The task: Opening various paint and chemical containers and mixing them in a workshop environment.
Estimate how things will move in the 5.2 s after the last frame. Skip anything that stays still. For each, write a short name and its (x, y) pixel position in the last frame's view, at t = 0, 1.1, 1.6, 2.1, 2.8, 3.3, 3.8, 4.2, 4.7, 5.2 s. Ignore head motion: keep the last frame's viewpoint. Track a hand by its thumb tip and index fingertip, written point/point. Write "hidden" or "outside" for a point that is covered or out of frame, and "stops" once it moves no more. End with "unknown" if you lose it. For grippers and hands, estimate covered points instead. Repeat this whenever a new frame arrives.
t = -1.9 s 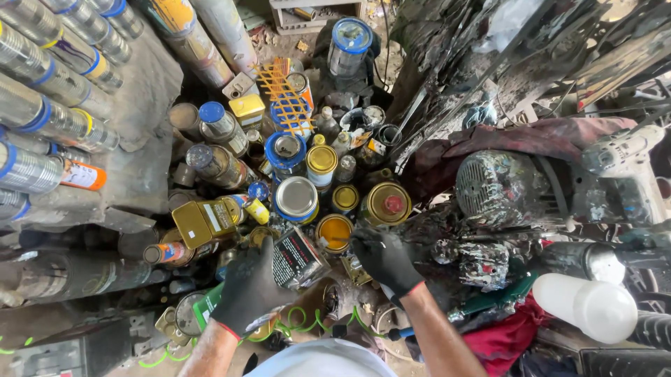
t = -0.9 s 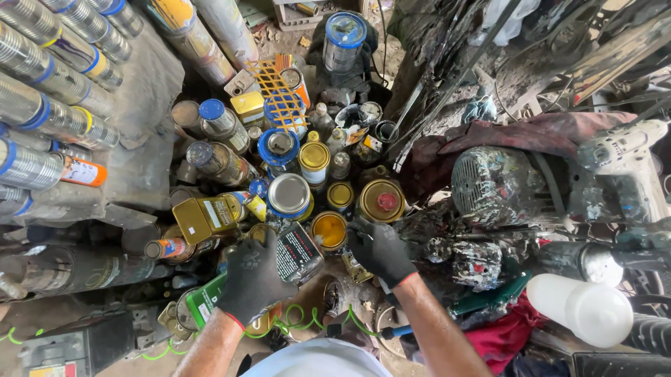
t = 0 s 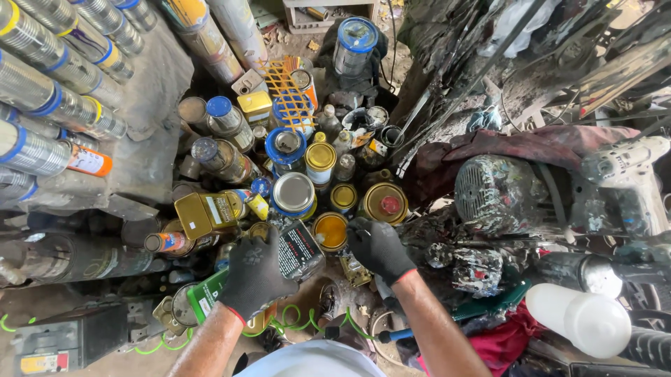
black rectangular tin with red handle: (297, 250) (297, 248) (296, 249) (292, 253) (270, 271) (269, 272) (272, 272) (278, 268) (291, 254) (298, 248)
thin metal stirring stick: (350, 229) (349, 230) (347, 228) (345, 228) (332, 232) (337, 227) (330, 240) (336, 238) (352, 231) (356, 236)
left hand: (291, 283)/(274, 224) (290, 280)/(273, 221) (290, 281)/(273, 220) (288, 283)/(270, 226) (271, 309)/(237, 252) (269, 309)/(237, 255) (272, 308)/(242, 255) (276, 301)/(249, 247) (286, 288)/(265, 232) (295, 284)/(274, 223)
right hand: (348, 232)/(348, 229) (343, 233)/(343, 229) (342, 233)/(340, 228) (340, 230)/(339, 225) (334, 229)/(335, 228) (333, 230)/(332, 225) (332, 237)/(329, 233) (336, 242)/(333, 234) (350, 235)/(346, 225) (351, 240)/(350, 234)

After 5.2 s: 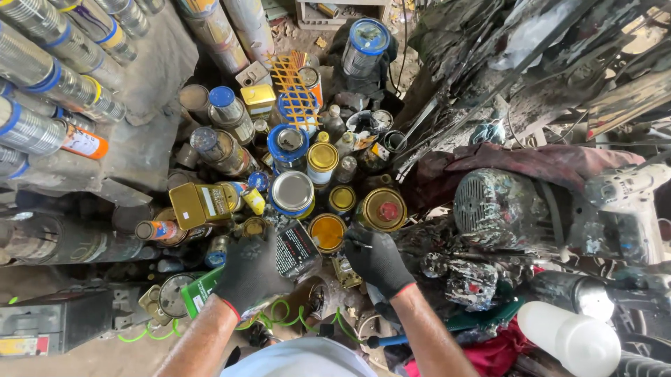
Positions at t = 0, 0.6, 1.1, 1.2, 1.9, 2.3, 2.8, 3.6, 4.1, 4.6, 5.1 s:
black rectangular tin with red handle: (294, 249) (292, 252) (285, 259) (280, 264) (203, 303) (170, 322) (167, 325) (201, 308) (219, 301) (225, 300) (230, 297)
thin metal stirring stick: (352, 241) (346, 236) (339, 239) (343, 235) (314, 247) (307, 251) (317, 237) (313, 244) (325, 245) (328, 236) (323, 232)
left hand: (288, 285)/(271, 222) (287, 284)/(267, 226) (278, 294)/(259, 230) (273, 300)/(250, 239) (204, 341)/(168, 289) (173, 361)/(136, 320) (168, 365)/(134, 323) (202, 345)/(170, 300) (218, 340)/(178, 286) (223, 340)/(180, 283) (227, 336)/(190, 284)
right hand: (347, 244)/(346, 238) (342, 242)/(339, 236) (337, 238)/(336, 234) (340, 236)/(339, 232) (330, 238)/(330, 232) (326, 244)/(327, 237) (333, 233)/(332, 227) (328, 237)/(329, 230) (335, 235)/(335, 232) (336, 233)/(337, 230) (332, 230)/(331, 226)

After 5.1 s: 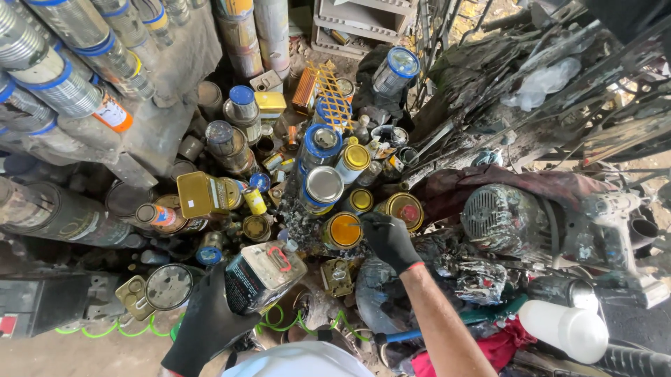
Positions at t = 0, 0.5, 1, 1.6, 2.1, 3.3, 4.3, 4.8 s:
black rectangular tin with red handle: (264, 276) (265, 276) (268, 277) (273, 274) (279, 273) (127, 328) outside outside
thin metal stirring stick: (366, 220) (357, 232) (368, 224) (366, 218) (368, 214) (380, 208) stops
left hand: (258, 313)/(227, 259) (256, 315)/(226, 259) (260, 314)/(230, 259) (264, 312)/(237, 254) (270, 307)/(244, 257) outside/(88, 313) outside outside
right hand: (364, 224)/(362, 220) (361, 231)/(359, 227) (364, 225)/(363, 223) (364, 217)/(367, 223) (394, 217)/(401, 201) (195, 290)/(210, 285) (40, 363)/(1, 312) (2, 361)/outside

